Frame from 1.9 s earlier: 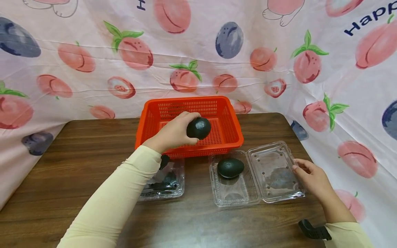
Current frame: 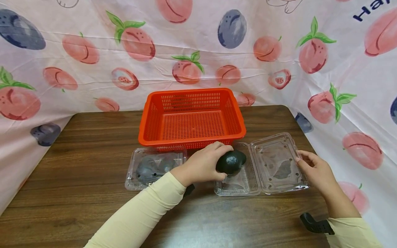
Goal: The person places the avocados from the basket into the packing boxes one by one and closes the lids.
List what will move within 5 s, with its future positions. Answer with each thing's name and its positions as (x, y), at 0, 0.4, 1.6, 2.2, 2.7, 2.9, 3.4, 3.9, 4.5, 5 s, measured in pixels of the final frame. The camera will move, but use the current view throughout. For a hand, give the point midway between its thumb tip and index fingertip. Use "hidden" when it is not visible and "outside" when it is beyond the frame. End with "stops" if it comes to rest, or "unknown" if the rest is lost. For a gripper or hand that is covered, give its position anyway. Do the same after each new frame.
dark green avocado: (230, 163) (234, 167) (236, 177) (237, 178) (237, 179) (237, 179) (237, 181) (236, 180) (239, 183) (239, 183)
left hand: (223, 163) (227, 167) (229, 177) (229, 178) (230, 178) (231, 179) (231, 179) (231, 177) (225, 165) (217, 158)

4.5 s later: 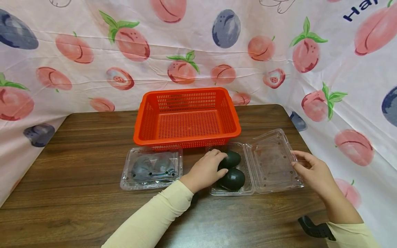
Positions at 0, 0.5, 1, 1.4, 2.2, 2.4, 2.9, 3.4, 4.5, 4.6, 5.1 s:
dark green avocado: (231, 179) (231, 179) (231, 179) (231, 179) (241, 182) (241, 183) (242, 184) (245, 184) (251, 182) stops
clear plastic clamshell box: (252, 166) (254, 166) (256, 167) (258, 166) (260, 165) (261, 165) (258, 167) (256, 168) (249, 170) stops
dark green avocado: (229, 159) (229, 160) (231, 161) (231, 161) (233, 162) (234, 163) (233, 164) stops
left hand: (220, 163) (212, 157) (208, 152) (206, 149) (208, 152) (208, 153) (208, 155) (207, 159) (209, 166) (209, 168) (209, 170)
right hand: (284, 157) (285, 156) (287, 155) (288, 154) (289, 149) (288, 149) (283, 147) (276, 144) (262, 149) (261, 150) (254, 157)

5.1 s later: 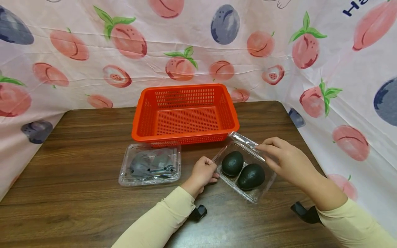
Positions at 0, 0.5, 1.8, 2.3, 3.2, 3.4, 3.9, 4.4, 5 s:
dark green avocado: (251, 177) (250, 173) (254, 160) stops
clear plastic clamshell box: (245, 167) (242, 166) (245, 160) stops
left hand: (208, 166) (209, 169) (214, 173) (214, 171) stops
right hand: (253, 153) (246, 159) (243, 170) (243, 172) (244, 174) (246, 172) (260, 167) (266, 168) (267, 169)

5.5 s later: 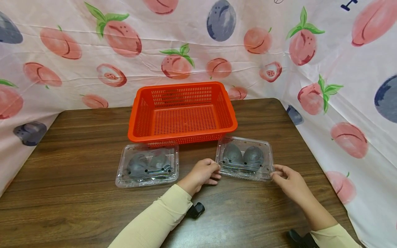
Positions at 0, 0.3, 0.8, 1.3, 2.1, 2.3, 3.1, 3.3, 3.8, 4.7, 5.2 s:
dark green avocado: (253, 157) (252, 157) (251, 156) (248, 155) (242, 154) (240, 154) (235, 152) (233, 153) (231, 152) (226, 152) (226, 152)
clear plastic clamshell box: (244, 158) (244, 158) (243, 157) (240, 157) (234, 157) (232, 157) (227, 156) (224, 156) (222, 156) (218, 156) (218, 156)
dark green avocado: (232, 155) (232, 155) (231, 155) (228, 156) (222, 155) (220, 155) (215, 154) (213, 154) (211, 154) (207, 155) (207, 155)
left hand: (212, 168) (212, 169) (213, 171) (212, 173) (206, 174) (204, 174) (199, 174) (197, 173) (195, 174) (191, 175) (190, 174)
right hand: (264, 169) (263, 169) (263, 169) (260, 166) (255, 163) (253, 163) (247, 162) (245, 162) (243, 161) (239, 160) (238, 161)

